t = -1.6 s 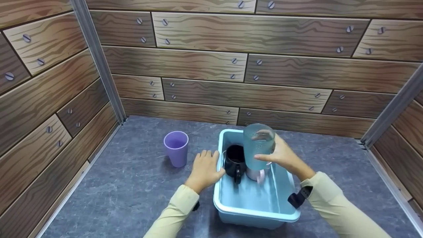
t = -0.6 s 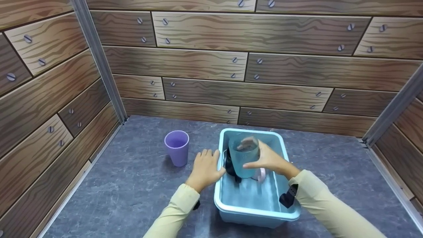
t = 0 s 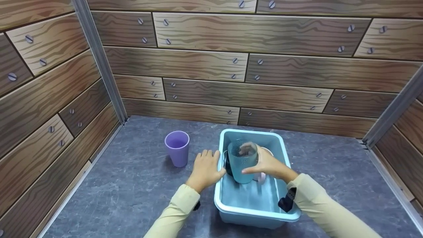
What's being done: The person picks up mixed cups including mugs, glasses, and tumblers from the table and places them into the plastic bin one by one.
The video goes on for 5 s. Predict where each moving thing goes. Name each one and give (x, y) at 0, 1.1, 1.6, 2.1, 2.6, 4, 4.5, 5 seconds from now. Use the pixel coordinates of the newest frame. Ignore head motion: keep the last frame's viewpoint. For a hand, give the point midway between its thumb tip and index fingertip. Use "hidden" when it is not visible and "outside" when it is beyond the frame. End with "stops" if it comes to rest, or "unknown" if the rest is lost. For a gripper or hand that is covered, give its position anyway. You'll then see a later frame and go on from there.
translucent teal tumbler: (243, 161) (241, 164) (240, 171) (240, 174) (240, 177) (240, 182) (238, 186) (237, 187)
right hand: (245, 161) (245, 164) (244, 171) (244, 172) (245, 172) (244, 179) (243, 183) (241, 183)

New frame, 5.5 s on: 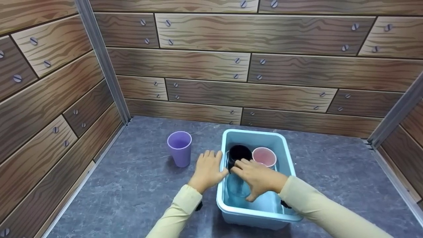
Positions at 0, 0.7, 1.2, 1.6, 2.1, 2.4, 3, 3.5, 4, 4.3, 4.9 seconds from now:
right hand: (243, 187) (243, 184) (242, 184) (242, 183) (245, 179) (251, 174) (273, 159) (291, 154) (295, 160) (293, 163) (292, 164)

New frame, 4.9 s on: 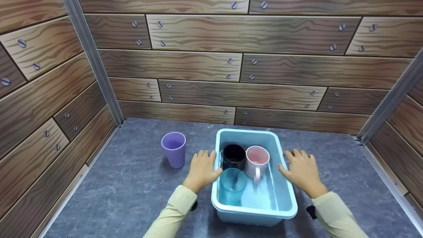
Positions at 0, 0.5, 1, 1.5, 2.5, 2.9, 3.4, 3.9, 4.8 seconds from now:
left hand: (223, 164) (223, 163) (222, 155) (210, 148) (188, 142) (183, 143) (180, 142) (179, 142) (179, 148)

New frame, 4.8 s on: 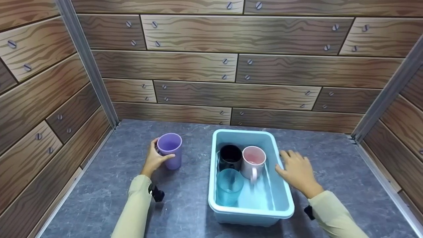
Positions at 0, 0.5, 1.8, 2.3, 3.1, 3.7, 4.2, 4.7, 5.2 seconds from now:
purple plastic cup: (171, 151) (171, 151) (170, 151) (170, 149) (172, 145) (174, 143) (174, 141) (177, 140) (183, 137)
left hand: (176, 149) (177, 153) (177, 153) (177, 151) (179, 146) (180, 144) (180, 142) (184, 140) (189, 138)

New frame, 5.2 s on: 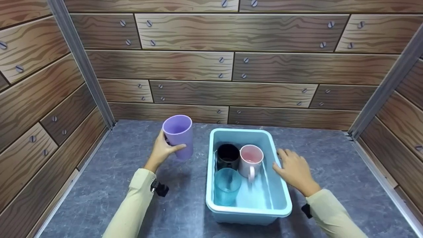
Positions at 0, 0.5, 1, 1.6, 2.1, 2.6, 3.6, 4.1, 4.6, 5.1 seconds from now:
purple plastic cup: (180, 137) (184, 135) (190, 130) (203, 129) (215, 133) (225, 137) (251, 150) (257, 152) (262, 158) (264, 161)
left hand: (186, 138) (191, 135) (197, 131) (209, 130) (221, 133) (230, 135) (257, 147) (263, 149) (267, 154) (269, 154)

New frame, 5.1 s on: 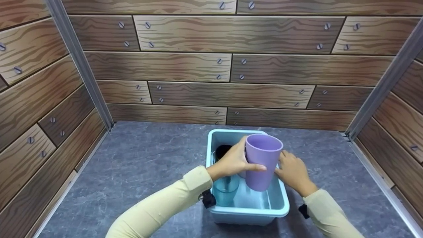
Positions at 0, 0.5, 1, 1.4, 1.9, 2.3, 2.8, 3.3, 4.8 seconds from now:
purple plastic cup: (262, 161) (263, 168) (265, 168) (264, 169) (265, 171) (265, 173) (261, 171) (261, 176) (259, 179)
left hand: (267, 155) (268, 163) (270, 161) (268, 161) (269, 162) (268, 163) (266, 161) (268, 168) (266, 173)

